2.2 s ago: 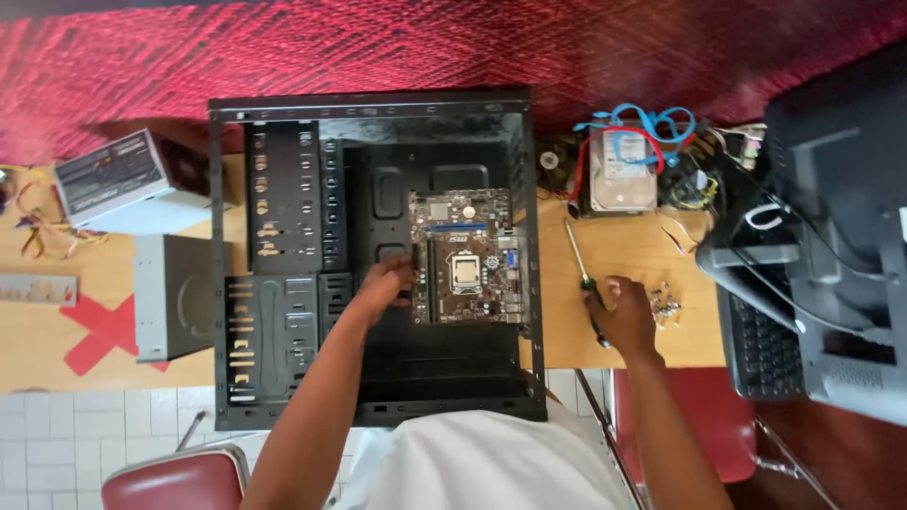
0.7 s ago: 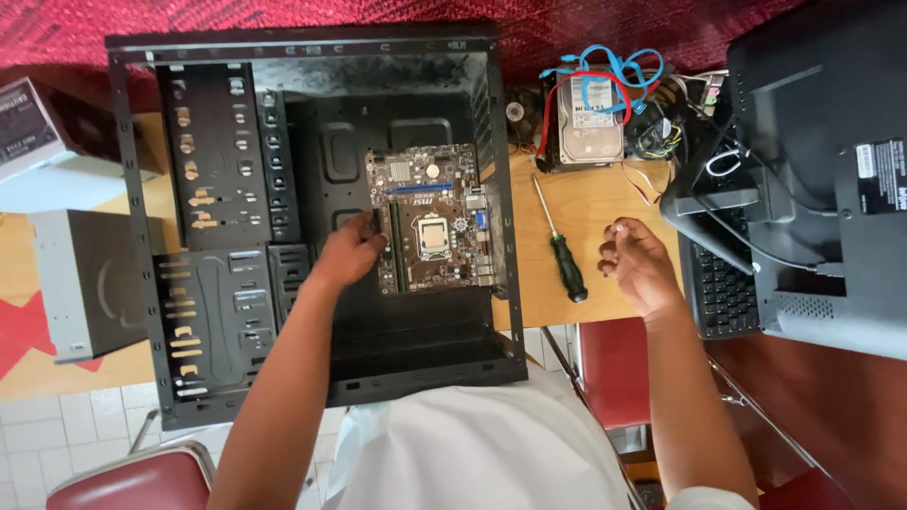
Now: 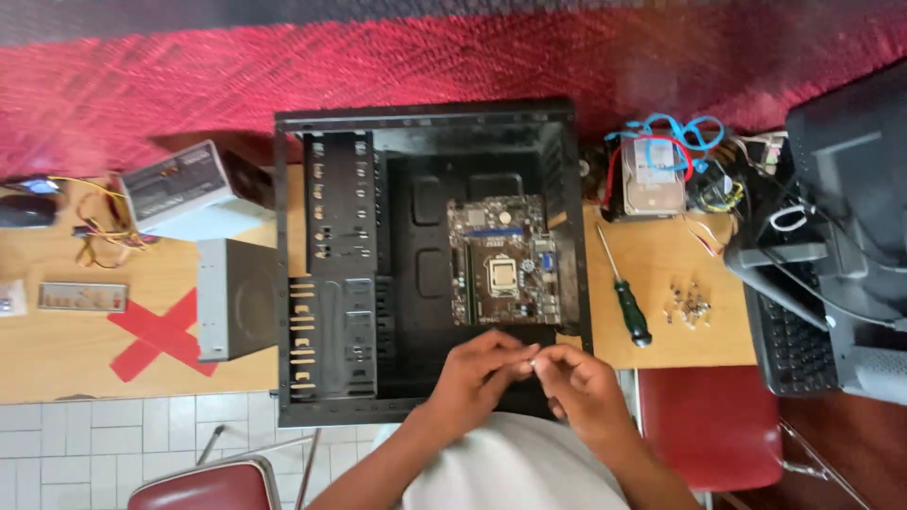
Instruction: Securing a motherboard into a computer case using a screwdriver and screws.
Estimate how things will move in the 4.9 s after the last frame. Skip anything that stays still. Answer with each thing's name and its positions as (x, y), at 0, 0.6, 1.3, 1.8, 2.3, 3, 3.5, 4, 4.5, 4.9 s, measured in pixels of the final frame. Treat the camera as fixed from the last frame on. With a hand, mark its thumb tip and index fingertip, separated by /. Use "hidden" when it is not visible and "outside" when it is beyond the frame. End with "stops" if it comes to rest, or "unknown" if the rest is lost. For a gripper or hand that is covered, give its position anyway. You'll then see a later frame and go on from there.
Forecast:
green-handled screwdriver: (621, 286) (621, 286) (722, 212) (565, 307) (549, 347) (558, 347) (549, 342) (547, 345) (545, 342) (548, 321)
small metal screw: (533, 363) (436, 338) (426, 328) (416, 317) (405, 337) (414, 335) (414, 340) (418, 343) (423, 358) (437, 332)
left hand: (525, 366)/(539, 346) (437, 335)/(430, 348) (459, 365)/(465, 369) (412, 335)/(404, 315) (407, 346)/(399, 327) (416, 342)/(400, 331) (415, 347)/(398, 347) (415, 352)/(394, 356) (421, 366)/(400, 368) (438, 343)/(435, 327)
right hand: (541, 361)/(531, 370) (608, 305)/(650, 289) (732, 280)/(770, 237) (656, 337)/(658, 304) (628, 359)/(628, 341) (644, 363)/(643, 348) (629, 345)/(627, 337) (620, 346)/(624, 338) (620, 341)/(612, 322) (621, 311)/(610, 320)

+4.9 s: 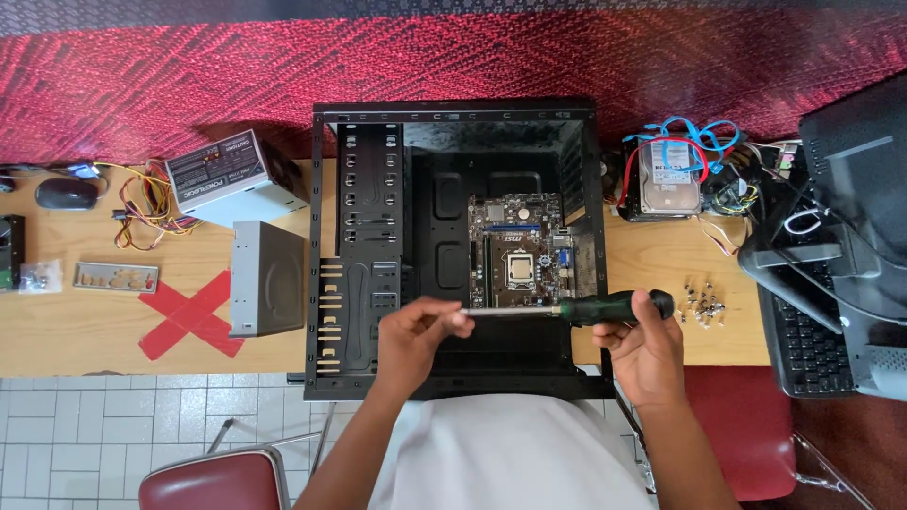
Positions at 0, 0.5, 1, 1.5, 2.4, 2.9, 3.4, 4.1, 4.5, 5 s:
green-handled screwdriver: (567, 309) (569, 297) (574, 299) (554, 308) (515, 317) (511, 318) (496, 318) (492, 304) (483, 294) (482, 301)
small metal screw: (462, 312) (480, 293) (486, 290) (483, 311) hidden hidden hidden hidden hidden hidden
left hand: (464, 319)/(461, 304) (462, 292)/(475, 280) (444, 283)/(458, 266) (472, 289)/(465, 283) (473, 273)/(461, 272) (471, 275)/(452, 268) (465, 273)/(457, 268) (472, 280)/(470, 285) (478, 281)/(472, 287) (482, 282)/(477, 294)
right hand: (639, 298)/(628, 307) (629, 295)/(632, 289) (635, 303)/(638, 291) (586, 311)/(600, 288) (533, 329)/(546, 298) (529, 328)/(538, 299) (490, 335)/(494, 298) (477, 316)/(488, 293) (485, 298)/(469, 286) (475, 310)/(468, 297)

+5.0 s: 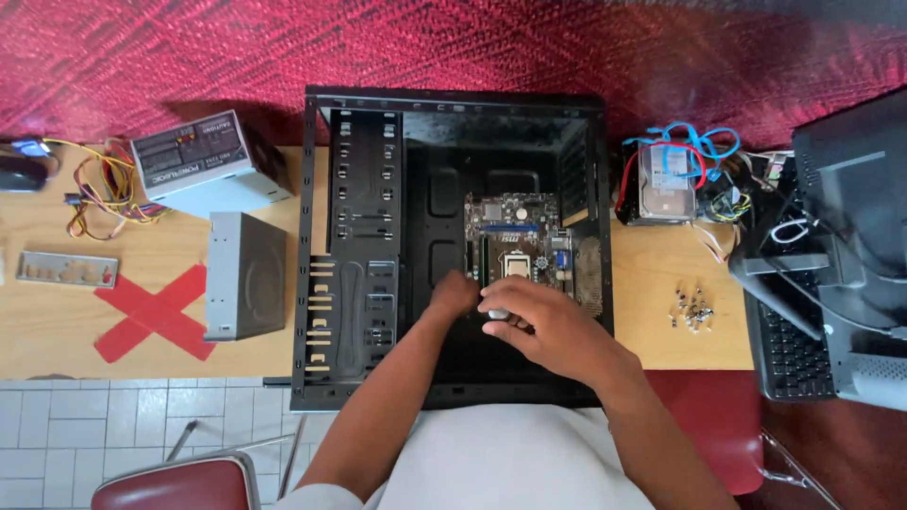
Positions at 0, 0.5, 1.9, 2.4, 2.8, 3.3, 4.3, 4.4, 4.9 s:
green-handled screwdriver: (495, 312) (499, 323) (504, 336) (507, 321) (498, 329) stops
left hand: (476, 286)/(469, 297) (476, 283)/(466, 291) (487, 250)/(461, 250) (490, 254)/(461, 250) (489, 252)/(464, 249) (481, 252)/(463, 254) (487, 256)/(464, 255) (485, 257)/(463, 256) (483, 258)/(471, 259)
right hand: (488, 321)/(480, 307) (501, 332)/(494, 331) (487, 349)/(504, 338) (519, 336)/(492, 307) (494, 343)/(497, 318) (501, 339)/(483, 318) (511, 335)/(487, 306) stops

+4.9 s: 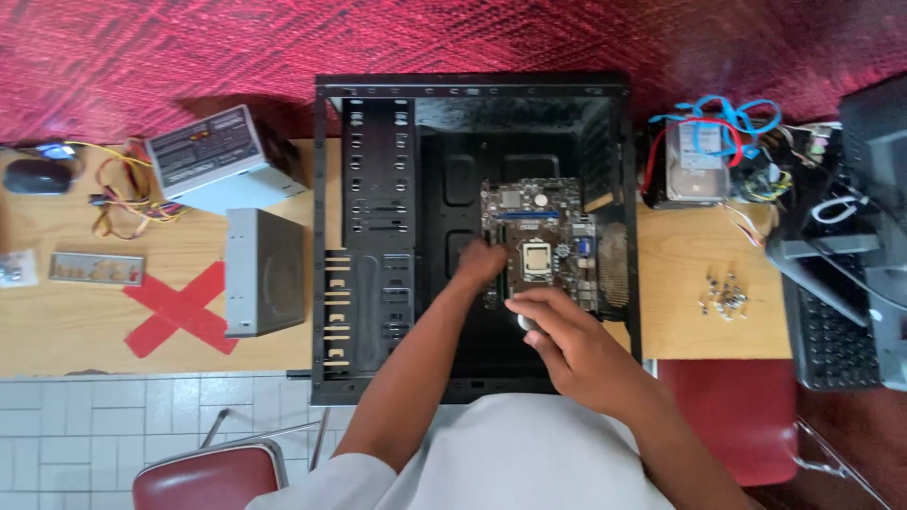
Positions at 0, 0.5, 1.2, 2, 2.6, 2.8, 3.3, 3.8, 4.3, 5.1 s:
left hand: (502, 247)/(489, 247) (496, 242)/(487, 247) (499, 244)/(493, 251) (503, 245)/(491, 248) (503, 241)/(495, 255) (504, 241)/(494, 255) (511, 244)/(494, 254) (505, 245)/(497, 260) (510, 247)/(501, 262) (515, 247)/(485, 244)
right hand: (529, 328)/(506, 305) (515, 336)/(526, 304) (520, 336)/(514, 313) (522, 331)/(504, 305) (523, 332)/(509, 306) (527, 327)/(509, 302) (514, 342)/(528, 315) (529, 331)/(506, 308) (524, 335)/(504, 303) (516, 325)/(507, 299)

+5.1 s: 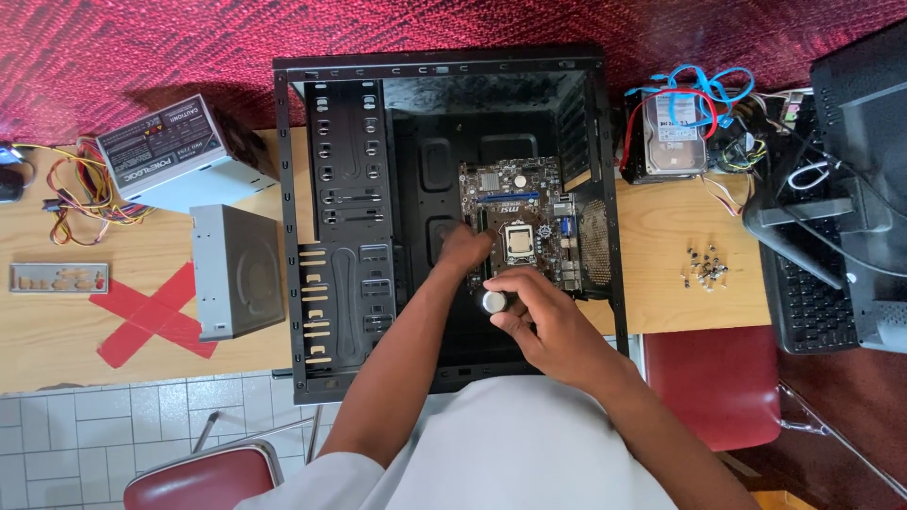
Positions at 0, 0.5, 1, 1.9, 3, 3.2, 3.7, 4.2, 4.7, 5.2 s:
left hand: (496, 231)/(466, 230) (492, 232)/(485, 241) (487, 230)/(479, 245) (481, 229)/(479, 244) (493, 229)/(464, 228) (490, 227)/(484, 244) (482, 228)/(479, 245) (482, 231)/(480, 250) (489, 232)/(476, 246) (493, 231)/(484, 247)
right hand: (499, 311)/(487, 285) (501, 320)/(471, 310) (494, 323)/(490, 286) (500, 310)/(487, 280) (505, 299)/(486, 280) (489, 303)/(490, 272) (511, 303)/(491, 272) (497, 313)/(502, 280) (501, 315)/(482, 300) (491, 324)/(494, 291)

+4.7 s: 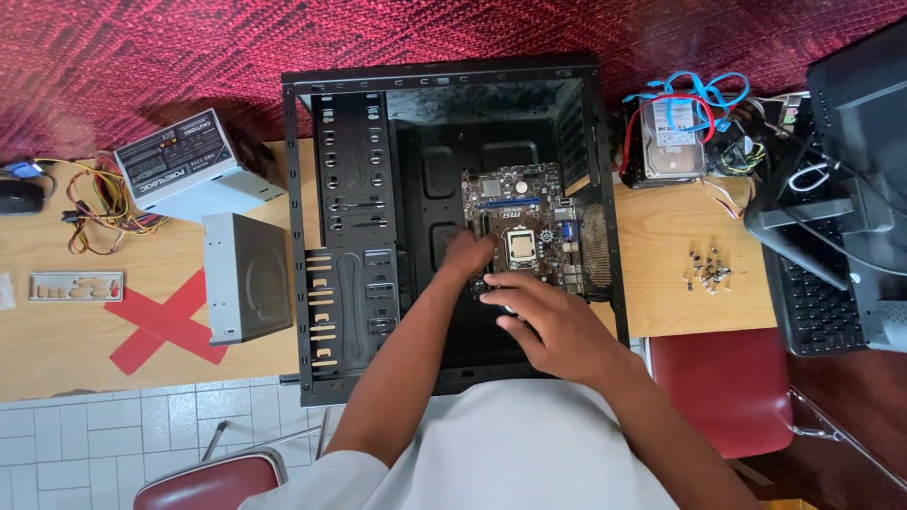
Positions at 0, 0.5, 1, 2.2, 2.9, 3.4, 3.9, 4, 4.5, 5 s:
green-handled screwdriver: (506, 303) (504, 303) (513, 285) (496, 297) (488, 310) (491, 290) (497, 302) (496, 302) (497, 305) (547, 283)
right hand: (503, 314)/(485, 300) (493, 324)/(496, 292) (513, 297)/(500, 263) (485, 316)/(484, 278) (483, 328)/(489, 297) (480, 307)/(498, 278) (504, 308)/(476, 272) (501, 307)/(473, 285) (476, 327)/(488, 291) (540, 296)/(563, 257)

